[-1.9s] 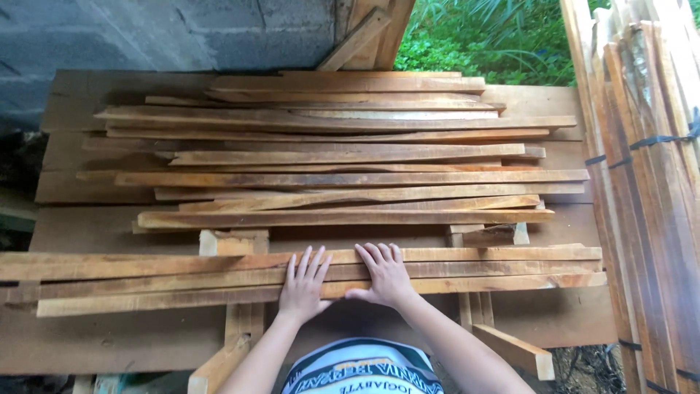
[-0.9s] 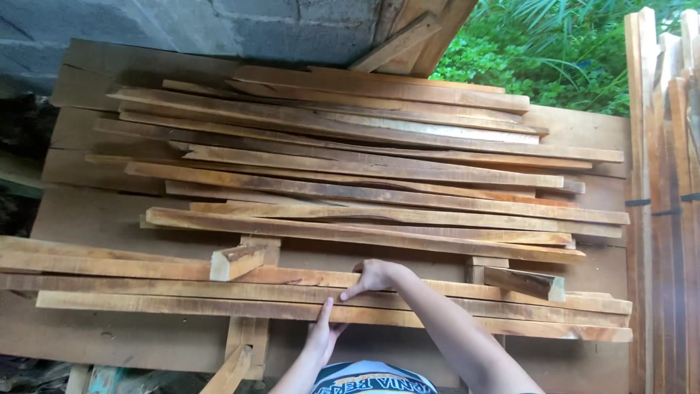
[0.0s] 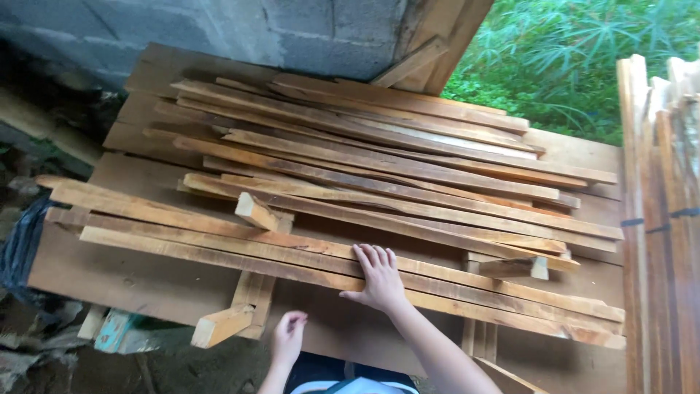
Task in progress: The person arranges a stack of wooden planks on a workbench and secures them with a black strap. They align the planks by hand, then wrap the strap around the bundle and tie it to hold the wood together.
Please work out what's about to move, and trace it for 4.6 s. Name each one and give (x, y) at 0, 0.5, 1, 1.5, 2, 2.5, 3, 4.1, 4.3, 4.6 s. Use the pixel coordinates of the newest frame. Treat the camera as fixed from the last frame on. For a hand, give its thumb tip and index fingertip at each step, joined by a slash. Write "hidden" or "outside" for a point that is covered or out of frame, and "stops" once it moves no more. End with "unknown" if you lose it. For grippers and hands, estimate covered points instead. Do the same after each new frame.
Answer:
bundle of long wooden planks: (326, 264) (301, 256) (291, 249) (283, 249) (273, 242) (260, 241) (271, 248) (286, 255) (278, 247) (293, 262)
left hand: (303, 321)/(305, 316) (190, 283)/(190, 284) (183, 235)/(212, 235) (186, 232)/(212, 235) (151, 233)/(186, 226) (148, 221)/(174, 233) (152, 235)/(182, 224) (192, 232)/(208, 246) (180, 226)/(216, 231) (194, 253)/(177, 258)
right hand: (343, 294)/(357, 245) (239, 268)/(238, 245) (181, 219)/(228, 222) (177, 214)/(217, 216) (161, 198)/(203, 212) (139, 193)/(195, 212) (173, 199)/(212, 209) (188, 203)/(216, 215) (182, 217)/(195, 201) (271, 284)/(276, 256)

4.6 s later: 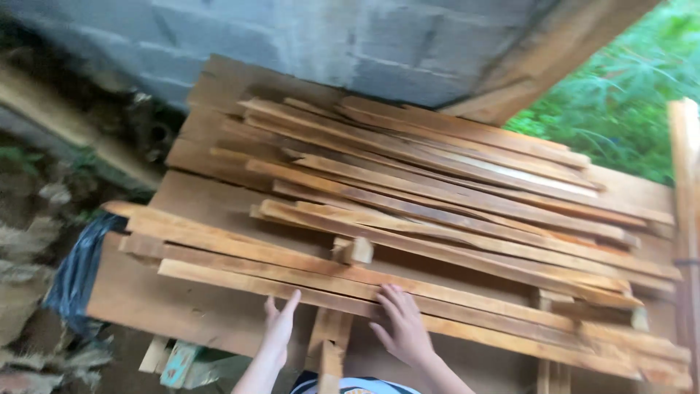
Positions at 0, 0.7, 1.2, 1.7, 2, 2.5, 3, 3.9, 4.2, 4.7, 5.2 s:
bundle of long wooden planks: (396, 302) (408, 299) (412, 307) (409, 305) (411, 307) (412, 309) (414, 306) stops
left hand: (298, 295)/(269, 296) (425, 339)/(441, 287) (431, 334)/(438, 287) (420, 333)/(436, 286) (419, 331)/(438, 290) (426, 330)/(442, 292) (437, 340)/(444, 284) (438, 336)/(445, 285) (435, 336)/(444, 283) (421, 329)/(445, 291) (427, 328)/(451, 290)
right hand: (374, 325)/(378, 296) (474, 348)/(482, 291) (476, 346)/(484, 292) (476, 348)/(484, 291) (476, 349)/(486, 295) (475, 345)/(487, 296) (481, 350)/(481, 290) (478, 342)/(481, 291) (475, 344)/(486, 291) (471, 336)/(479, 291) (474, 342)/(481, 292)

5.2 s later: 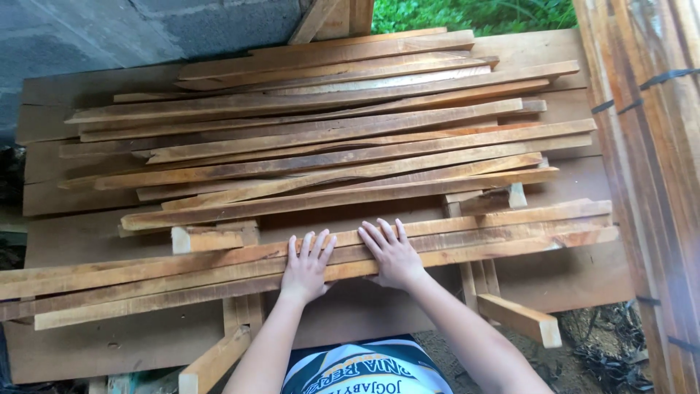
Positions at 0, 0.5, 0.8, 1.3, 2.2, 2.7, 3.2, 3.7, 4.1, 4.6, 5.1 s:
bundle of long wooden planks: (312, 260) (309, 257) (314, 259) (311, 264) (292, 257) stops
black strap: hidden hidden hidden hidden hidden hidden hidden (5, 306) (53, 286) (154, 230) (202, 266)
left hand: (327, 281)/(332, 237) (279, 273)/(271, 246) (236, 297)/(214, 259) (238, 297)/(216, 258) (172, 304)/(144, 280) (69, 334)/(67, 315) outside outside outside (160, 307)/(163, 309) (188, 299)/(197, 282)
right hand: (368, 279)/(362, 230) (288, 288)/(293, 280) (244, 296)/(265, 250) (244, 294)/(267, 249) (136, 308)/(129, 290) (80, 292)/(90, 268) outside/(3, 325) (11, 323)/(8, 319) (61, 289)/(52, 291) (151, 244)/(154, 227) (128, 243)/(177, 251)

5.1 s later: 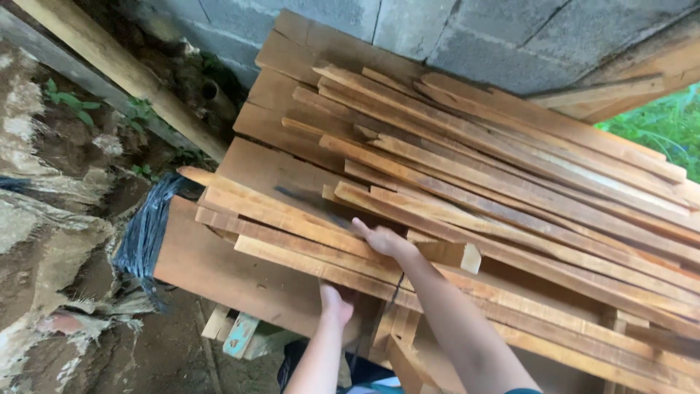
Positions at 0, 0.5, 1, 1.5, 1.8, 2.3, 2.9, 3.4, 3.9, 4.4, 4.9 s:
bundle of long wooden planks: (459, 298) (459, 298) (459, 298) (459, 298) (459, 298) (459, 298) (460, 310) (462, 310) (479, 316) stops
black strap: (402, 274) (414, 317) (404, 290) (392, 289) (388, 269) (381, 289) (367, 271) (372, 272) (379, 267) (402, 239) (385, 260)
left hand: (330, 283)/(339, 269) (328, 285)/(333, 273) (374, 303)/(382, 313) (378, 259)/(388, 270) (373, 260)/(381, 259) (380, 250)/(360, 234) (316, 286)/(331, 264) (313, 268)/(328, 267) (349, 298)/(341, 288) (378, 323)/(382, 318) (392, 254)/(387, 255)
right hand: (353, 221)/(366, 242) (353, 233)/(373, 240) (380, 246)/(380, 247) (392, 262)/(387, 257) (382, 267)/(380, 264) (363, 285)/(369, 276) (368, 272)/(373, 278) (370, 271)/(376, 277) (379, 271)/(378, 274) (402, 245)/(395, 245) (385, 270)/(381, 270)

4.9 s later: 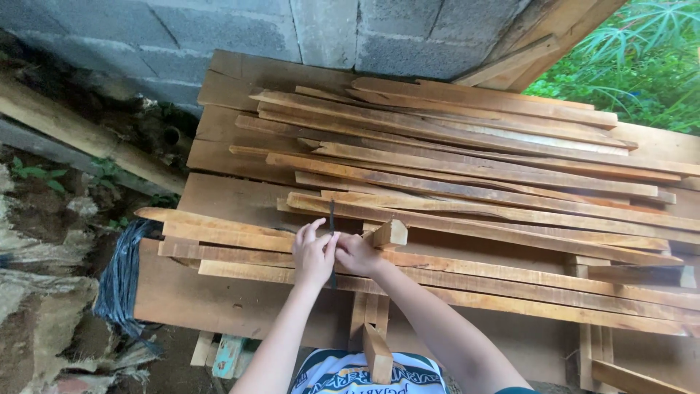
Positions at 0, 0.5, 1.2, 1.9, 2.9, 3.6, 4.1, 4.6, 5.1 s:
black strap: (332, 243) (337, 243) (332, 232) (336, 236) (334, 247) (334, 244) (337, 260) (334, 241) (342, 257)
left hand: (337, 236)/(335, 238) (331, 230)/(328, 237) (331, 273)/(333, 269) (327, 235)/(326, 232) (339, 238)/(337, 235) (333, 232)/(340, 232) (328, 269)/(337, 274) (340, 242)/(344, 259) (359, 276)/(354, 282)
right hand: (334, 252)/(330, 253) (332, 236)/(337, 251) (353, 220)/(334, 218) (334, 233)/(334, 246) (344, 238)/(334, 231) (341, 223)/(334, 225) (343, 228)/(345, 235) (347, 234)/(351, 239) (342, 234)/(350, 241)

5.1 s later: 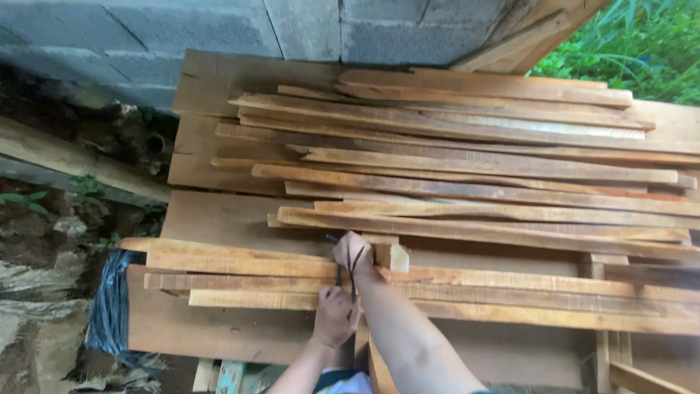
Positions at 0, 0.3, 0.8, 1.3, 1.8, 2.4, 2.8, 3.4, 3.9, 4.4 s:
black strap: (341, 276) (341, 274) (339, 274) (336, 260) (336, 254) (340, 258) (339, 257) (337, 258) (331, 268) (334, 259)
left hand: (360, 300)/(356, 306) (356, 300)/(356, 303) (335, 298)/(310, 270) (335, 269)/(341, 269) (341, 273)/(339, 278) (343, 274)/(342, 283) (341, 274)/(341, 276) (341, 274)/(341, 282) (323, 264)/(335, 270) (330, 232)/(336, 236)
right hand: (340, 248)/(350, 254) (340, 247)/(346, 251) (339, 249)/(344, 253) (338, 239)/(338, 249) (343, 250)/(341, 247) (335, 244)/(332, 251) (336, 242)/(337, 248) (337, 248)/(338, 252) (327, 230)/(325, 237) (331, 251)/(328, 251)

